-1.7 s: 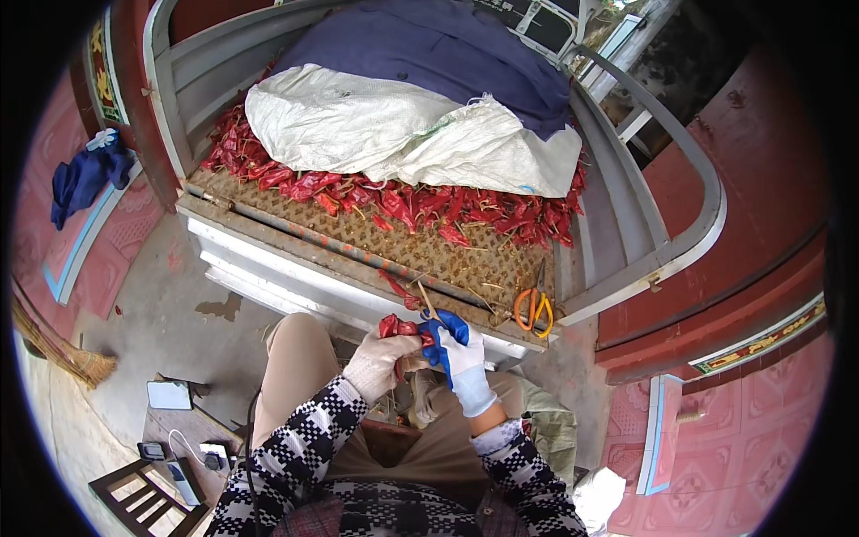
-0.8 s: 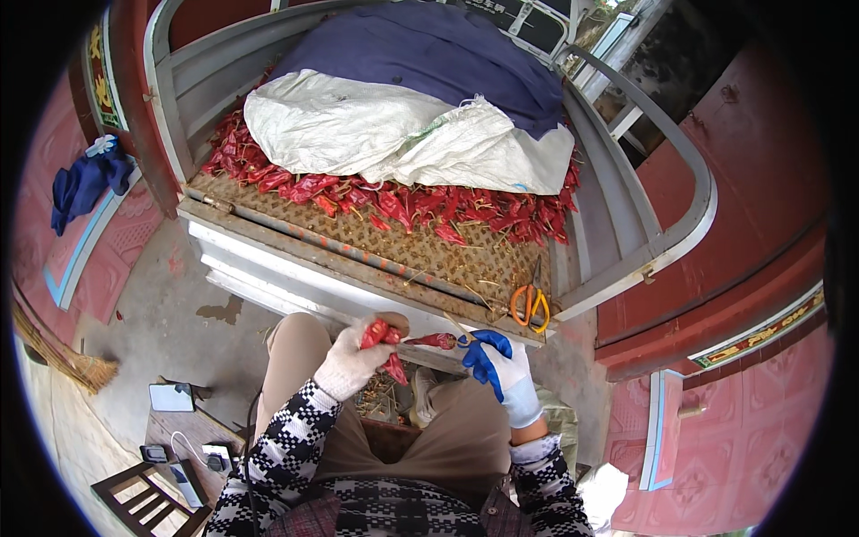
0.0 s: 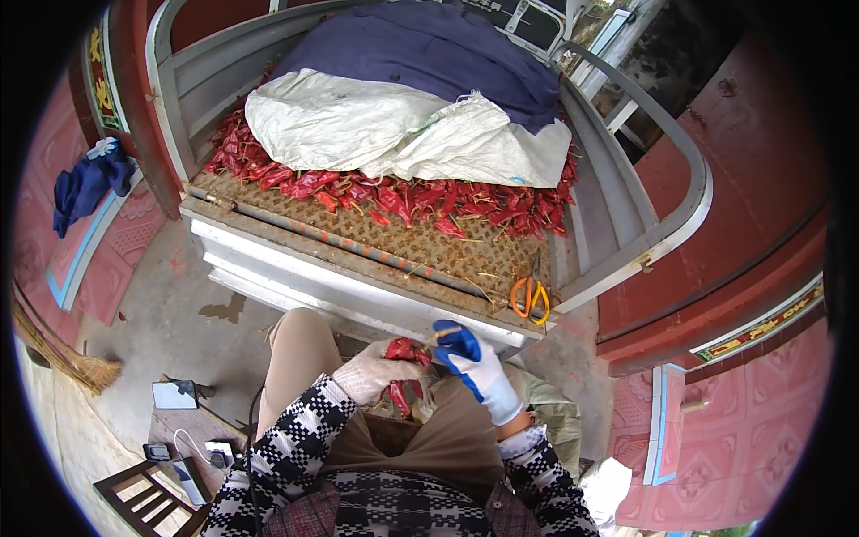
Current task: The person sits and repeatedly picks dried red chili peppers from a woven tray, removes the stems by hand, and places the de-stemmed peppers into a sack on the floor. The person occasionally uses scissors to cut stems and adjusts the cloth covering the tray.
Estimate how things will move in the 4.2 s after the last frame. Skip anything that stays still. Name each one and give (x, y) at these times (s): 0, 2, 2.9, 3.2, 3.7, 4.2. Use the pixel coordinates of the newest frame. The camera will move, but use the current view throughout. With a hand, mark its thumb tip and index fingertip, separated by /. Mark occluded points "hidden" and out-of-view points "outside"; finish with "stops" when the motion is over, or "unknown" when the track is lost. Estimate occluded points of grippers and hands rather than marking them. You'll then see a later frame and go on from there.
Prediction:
bunch of dried red chili peppers: (403, 361) (421, 416) hidden hidden hidden hidden
left hand: (420, 372)/(427, 360) (429, 371)/(453, 377) (506, 347)/(521, 367) (474, 347)/(483, 369) (449, 351)/(474, 364) (426, 358)/(445, 370)
right hand: (439, 352)/(437, 336) (424, 400)/(439, 362) (573, 422)/(582, 414) (508, 460)/(510, 459) (446, 450)/(450, 441) (421, 423)/(431, 413)

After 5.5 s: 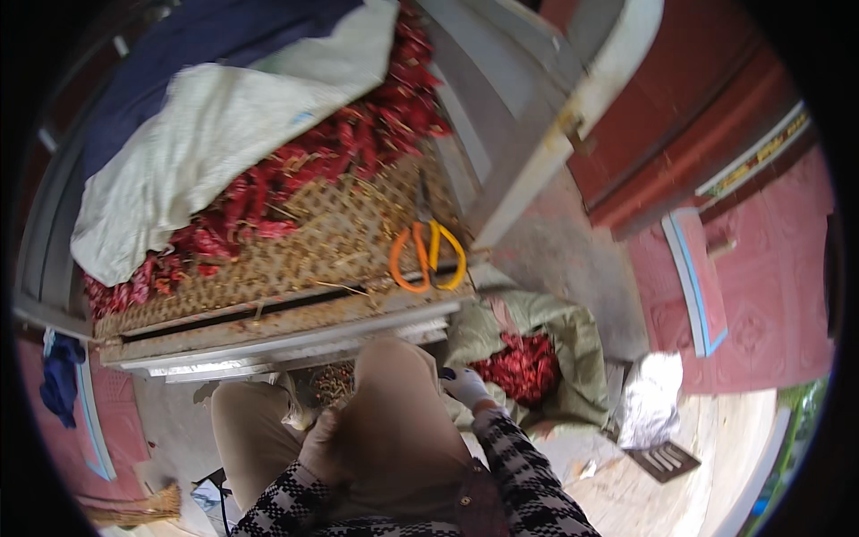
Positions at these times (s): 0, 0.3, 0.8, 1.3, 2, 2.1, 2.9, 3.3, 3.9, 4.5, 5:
bunch of dried red chili peppers: hidden hidden hidden hidden (396, 166) (394, 168) (285, 397) (285, 405) (282, 410) (281, 405) (282, 399)
left hand: (331, 411)/(360, 405) (324, 416)/(358, 406) (324, 423)/(346, 396) (324, 399)/(351, 389) (324, 405)/(337, 382) (326, 405)/(329, 375) (294, 406)/(283, 373) (307, 408)/(262, 361) (309, 419)/(256, 362) (299, 415)/(256, 357) (273, 411)/(279, 370)
right hand: (440, 380)/(444, 376) (448, 317)/(450, 296) (399, 140)/(415, 88) (351, 197)/(372, 150) (412, 166)/(409, 160) (412, 166)/(409, 163) (296, 377)/(290, 373) (288, 401)/(287, 381) (287, 395)/(278, 378) (285, 398)/(280, 385) (295, 370)/(289, 367)

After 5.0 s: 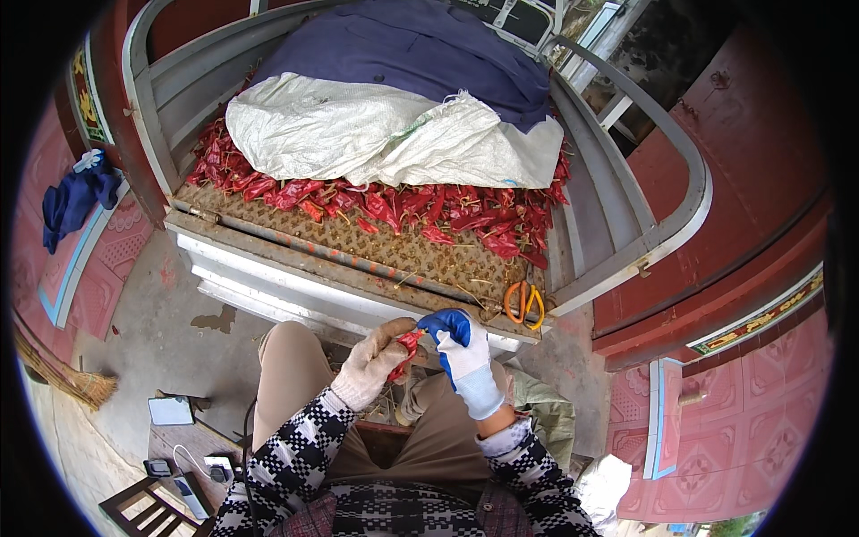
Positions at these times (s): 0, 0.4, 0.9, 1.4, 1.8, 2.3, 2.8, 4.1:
bunch of dried red chili peppers: (407, 346) (398, 350) (400, 348) (386, 348) (375, 343) (383, 329) (379, 338) (395, 356)
dried red chili pepper: (436, 235) (436, 235) (436, 235) (434, 234) (435, 267) hidden hidden hidden
left hand: (402, 350)/(408, 326) (405, 353)/(413, 341) (399, 354)/(409, 350) (388, 351)/(398, 341) (380, 336)/(385, 334) (383, 326)/(386, 318) (385, 335)/(390, 322) (406, 364)/(413, 360)
right hand: (431, 330)/(426, 326) (414, 345)/(417, 327) (411, 341)/(411, 325) (437, 251)/(453, 233) (439, 272)/(440, 275) (389, 362)/(398, 343) (400, 347)/(401, 320) (410, 332)/(405, 331)

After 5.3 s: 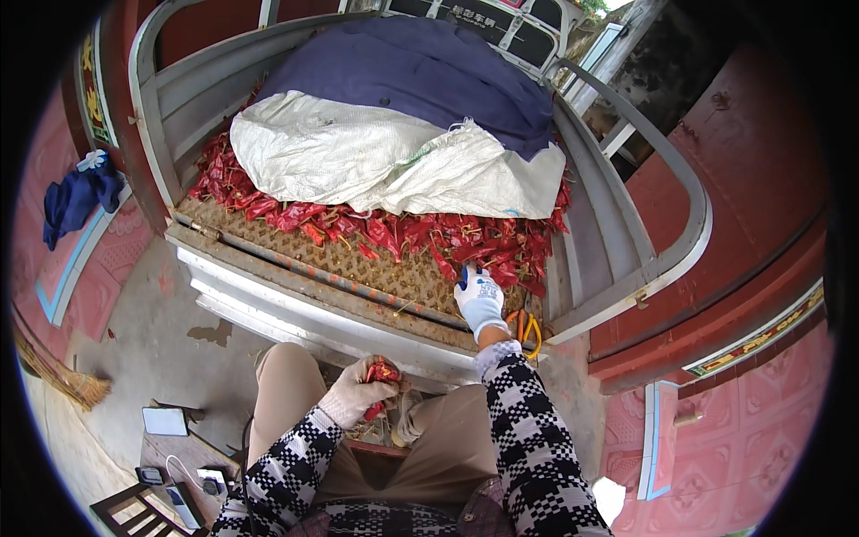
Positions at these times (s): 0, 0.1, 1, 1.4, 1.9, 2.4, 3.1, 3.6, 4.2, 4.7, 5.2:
bunch of dried red chili peppers: (380, 379) (375, 375) (386, 379) (384, 382) (373, 376) (370, 376) (378, 376) (381, 380) (385, 395) stops
slender dried red chili pepper: hidden hidden hidden hidden hidden (486, 280) (408, 377) hidden hidden hidden hidden
left hand: (394, 387)/(395, 376) (391, 385)/(389, 375) (396, 387)/(401, 355) (400, 394)/(401, 384) (388, 379)/(391, 371) (380, 380)/(385, 372) (386, 379)/(391, 367) (388, 387)/(400, 375) (394, 386)/(403, 369) (395, 404)/(412, 395) (394, 404)/(407, 398)
right hand: (457, 288)/(469, 272) (455, 288)/(464, 276) (411, 380)/(415, 350) (401, 382)/(402, 365) (437, 343)/(436, 334) (502, 290)/(513, 274) (436, 373)/(423, 353) (425, 370)/(416, 348) (407, 384)/(402, 354) (424, 394)/(416, 355) (410, 396)/(402, 371)

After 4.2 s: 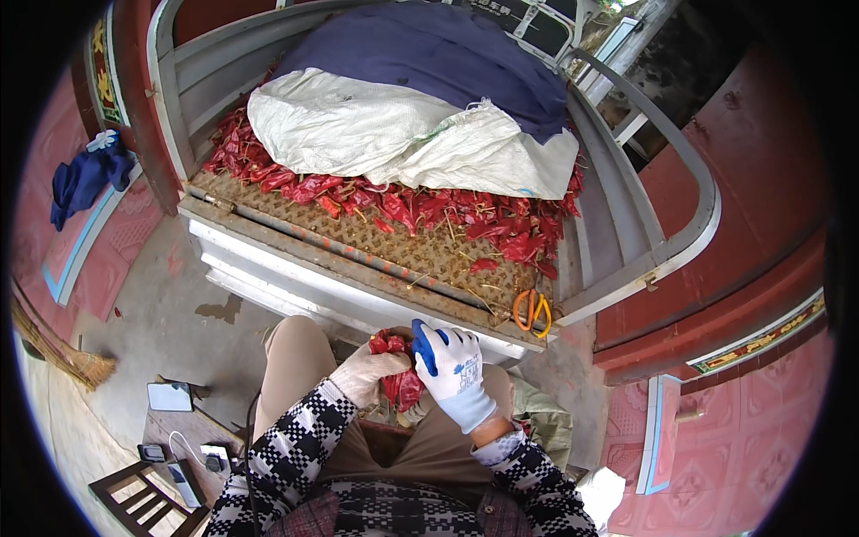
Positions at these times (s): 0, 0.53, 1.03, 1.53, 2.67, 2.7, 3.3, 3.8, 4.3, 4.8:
bunch of dried red chili peppers: (396, 367) (395, 372) (391, 368) (398, 362) (386, 357) (386, 357) (377, 350) (379, 353) (387, 363) (394, 364)
short dried red chili pepper: (483, 264) (483, 264) (483, 264) (483, 264) (484, 266) (483, 264) (411, 349) hidden hidden hidden
left hand: (405, 356)/(415, 341) (406, 375)/(422, 367) (404, 376)/(417, 370) (410, 378)/(418, 370) (403, 372)/(405, 367) (403, 373)/(405, 367) (403, 358)/(407, 348) (402, 364)/(407, 351) (407, 375)/(416, 369) (406, 373)/(411, 370)
right hand: (418, 356)/(414, 325) (436, 364)/(429, 325) (421, 367)/(414, 342) (428, 337)/(414, 343) (488, 277)/(500, 256) (486, 276)/(499, 255) (438, 352)/(439, 338) (417, 369)/(416, 336) (416, 362)/(418, 348) (437, 333)/(424, 335)

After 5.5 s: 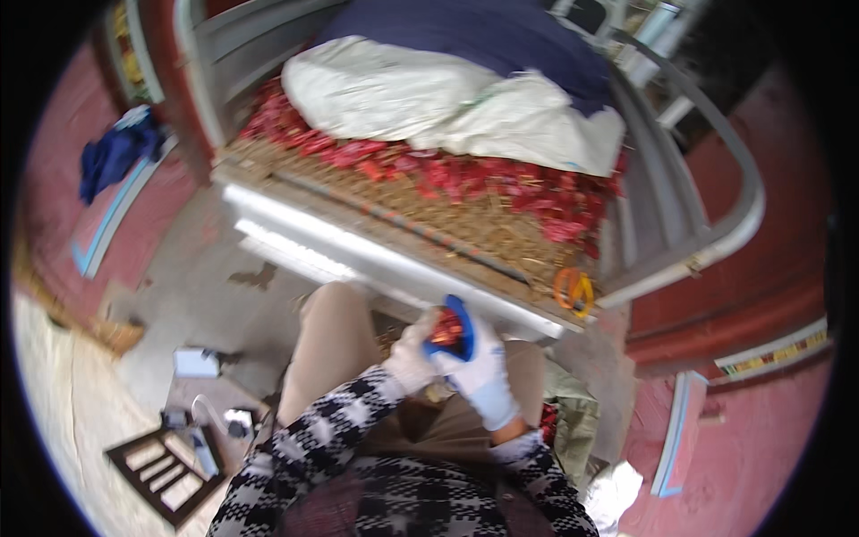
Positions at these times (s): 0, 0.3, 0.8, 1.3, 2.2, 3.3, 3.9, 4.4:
bunch of dried red chili peppers: (446, 329) (488, 337) (604, 391) hidden hidden hidden hidden hidden
dried red chili pepper: hidden hidden hidden hidden (588, 247) (424, 307) (430, 323) (434, 311)
wide dried red chili pepper: hidden hidden hidden hidden (567, 237) (567, 237) (557, 240) (457, 299)
left hand: (461, 350)/(449, 319) (486, 368)/(470, 326) (477, 364)/(466, 313) (462, 356)/(455, 323) (439, 340)/(442, 322) (440, 312)/(448, 306) (440, 327)/(451, 326) (447, 312)/(454, 306)
right hand: (440, 349)/(464, 301) (481, 341)/(490, 316) (594, 385)/(607, 373) (599, 409)/(601, 405) (589, 252)/(595, 245) (490, 319)/(479, 305) (566, 256)/(573, 236) (470, 325)/(481, 288)

